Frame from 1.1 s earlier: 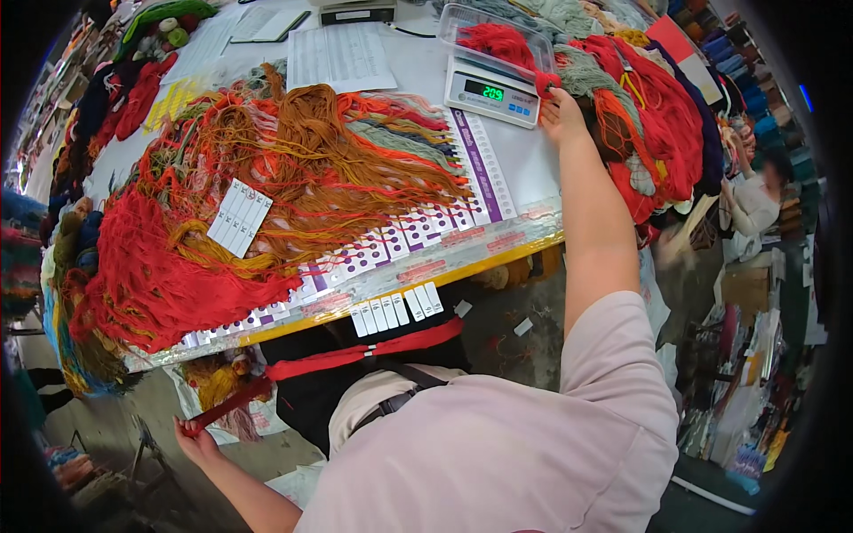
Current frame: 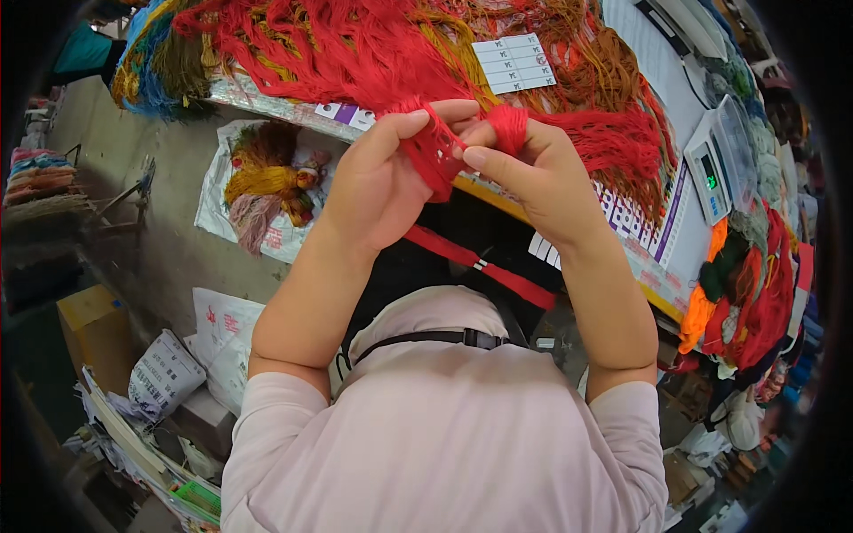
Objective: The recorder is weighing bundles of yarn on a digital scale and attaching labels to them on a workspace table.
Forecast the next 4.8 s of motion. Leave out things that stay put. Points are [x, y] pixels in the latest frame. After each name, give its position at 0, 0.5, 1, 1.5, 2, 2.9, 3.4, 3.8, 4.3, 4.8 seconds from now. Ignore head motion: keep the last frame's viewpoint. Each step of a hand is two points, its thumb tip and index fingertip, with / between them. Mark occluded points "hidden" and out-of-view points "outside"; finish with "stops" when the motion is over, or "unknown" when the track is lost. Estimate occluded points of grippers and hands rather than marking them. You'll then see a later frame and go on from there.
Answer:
red yarn bundle: [560, 133] [551, 141] [540, 143] [528, 144] [521, 149] [495, 157] [599, 176] [600, 177] [596, 167] [589, 159]
red yarn hank: [429, 147] [397, 124] [403, 156] [386, 154] [381, 159] [421, 120] [499, 144] [499, 155] [491, 172] [479, 172]
small white number label: [593, 271] [593, 271] [593, 271] [593, 271] [593, 271] [593, 271] [593, 271] [599, 261] [533, 215] [526, 219]
left hand: [418, 112]/[470, 103] [433, 135]/[455, 102] [406, 122]/[460, 108] [385, 120]/[444, 106] [379, 126]/[440, 112] [461, 111]/[487, 89] [544, 164]/[542, 176] [543, 184]/[541, 182] [535, 205]/[531, 200] [525, 206]/[524, 194]
right hand: [471, 155]/[466, 159] [468, 167]/[454, 165] [442, 166]/[439, 151] [446, 174]/[444, 162] [416, 168]/[413, 154] [519, 170]/[520, 150] [629, 251]/[630, 248] [601, 268]/[597, 274] [543, 238]/[534, 241] [531, 220]/[544, 184]

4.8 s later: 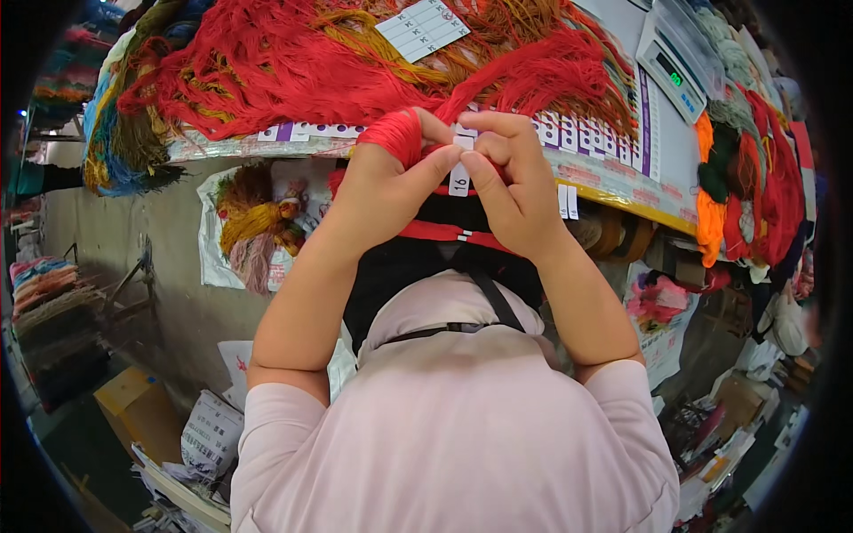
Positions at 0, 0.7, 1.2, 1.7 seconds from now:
red yarn bundle: [500, 80] [519, 79] [513, 64] [456, 86]
red yarn hank: [393, 136] [401, 138] [383, 133] [227, 133]
small white number label: [461, 165] [471, 144] [451, 147] hidden
left hand: [453, 151]/[448, 141] [446, 145]/[458, 155] [442, 147]/[443, 154] [236, 113]/[264, 90]
right hand: [465, 163]/[464, 123] [480, 173]/[472, 162] [464, 162]/[464, 145] [550, 72]/[561, 67]

